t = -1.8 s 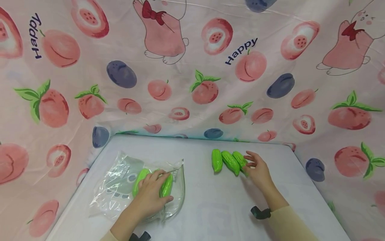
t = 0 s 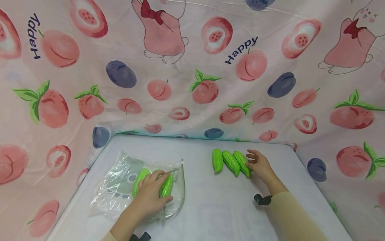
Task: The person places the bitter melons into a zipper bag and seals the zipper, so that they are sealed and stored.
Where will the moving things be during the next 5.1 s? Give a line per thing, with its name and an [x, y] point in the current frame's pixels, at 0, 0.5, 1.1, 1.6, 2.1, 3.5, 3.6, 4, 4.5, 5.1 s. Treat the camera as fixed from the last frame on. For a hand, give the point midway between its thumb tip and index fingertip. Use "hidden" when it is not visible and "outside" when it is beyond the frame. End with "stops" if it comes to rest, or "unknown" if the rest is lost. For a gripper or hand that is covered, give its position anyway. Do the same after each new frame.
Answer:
green bitter melon: [242, 163] [242, 164] [242, 164] [243, 164] [245, 165] [231, 174] [230, 175] [224, 182] [222, 188] [222, 187]
right hand: [247, 156] [246, 158] [246, 159] [248, 160] [249, 161] [235, 171] [234, 172] [228, 177] [225, 182] [224, 182]

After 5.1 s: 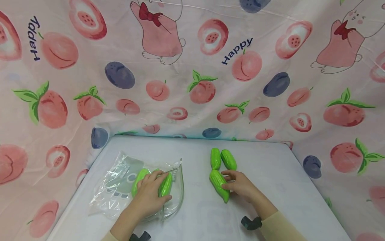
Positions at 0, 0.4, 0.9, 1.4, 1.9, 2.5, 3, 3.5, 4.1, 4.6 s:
green bitter melon: [220, 185] [218, 186] [213, 187] [205, 189] [194, 190] [186, 190] [182, 189] [179, 187] [176, 188] [175, 187]
right hand: [222, 180] [220, 180] [216, 180] [208, 183] [197, 183] [189, 183] [185, 182] [183, 182] [180, 183] [180, 185]

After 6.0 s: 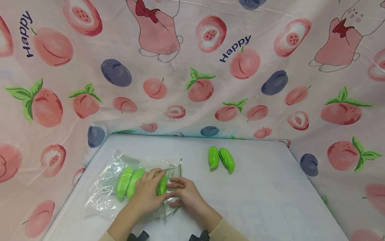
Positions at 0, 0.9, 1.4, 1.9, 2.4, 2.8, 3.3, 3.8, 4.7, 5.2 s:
right hand: [172, 186] [181, 183] [190, 178] [200, 172] [209, 169] [216, 167] [224, 163] [229, 160] [233, 155] [233, 156]

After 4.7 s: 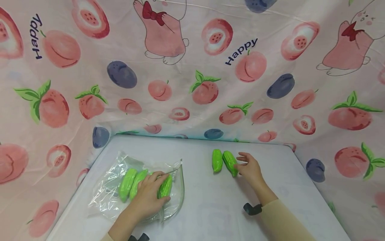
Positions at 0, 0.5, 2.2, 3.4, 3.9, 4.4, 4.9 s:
green bitter melon: [230, 163] [230, 163] [229, 165] [229, 169] [225, 171] [220, 177] [215, 183]
right hand: [237, 158] [237, 159] [232, 160] [232, 164] [228, 166] [223, 170] [217, 176]

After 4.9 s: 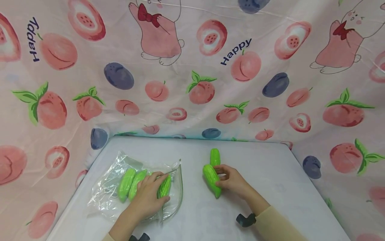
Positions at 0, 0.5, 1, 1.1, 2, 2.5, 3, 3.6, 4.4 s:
green bitter melon: [212, 181] [205, 186] [198, 189] [196, 190] [184, 191] [180, 190] [177, 190] [175, 189] [171, 188]
right hand: [215, 175] [207, 180] [201, 184] [199, 184] [187, 184] [183, 184] [181, 184] [179, 184] [178, 186]

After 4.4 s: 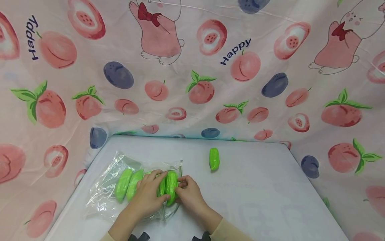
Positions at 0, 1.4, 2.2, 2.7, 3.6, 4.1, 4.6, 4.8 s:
green bitter melon: [171, 187] [162, 185] stops
right hand: [177, 185] [172, 188] [175, 187] [182, 184] [196, 176] [204, 172] [211, 168] [213, 167]

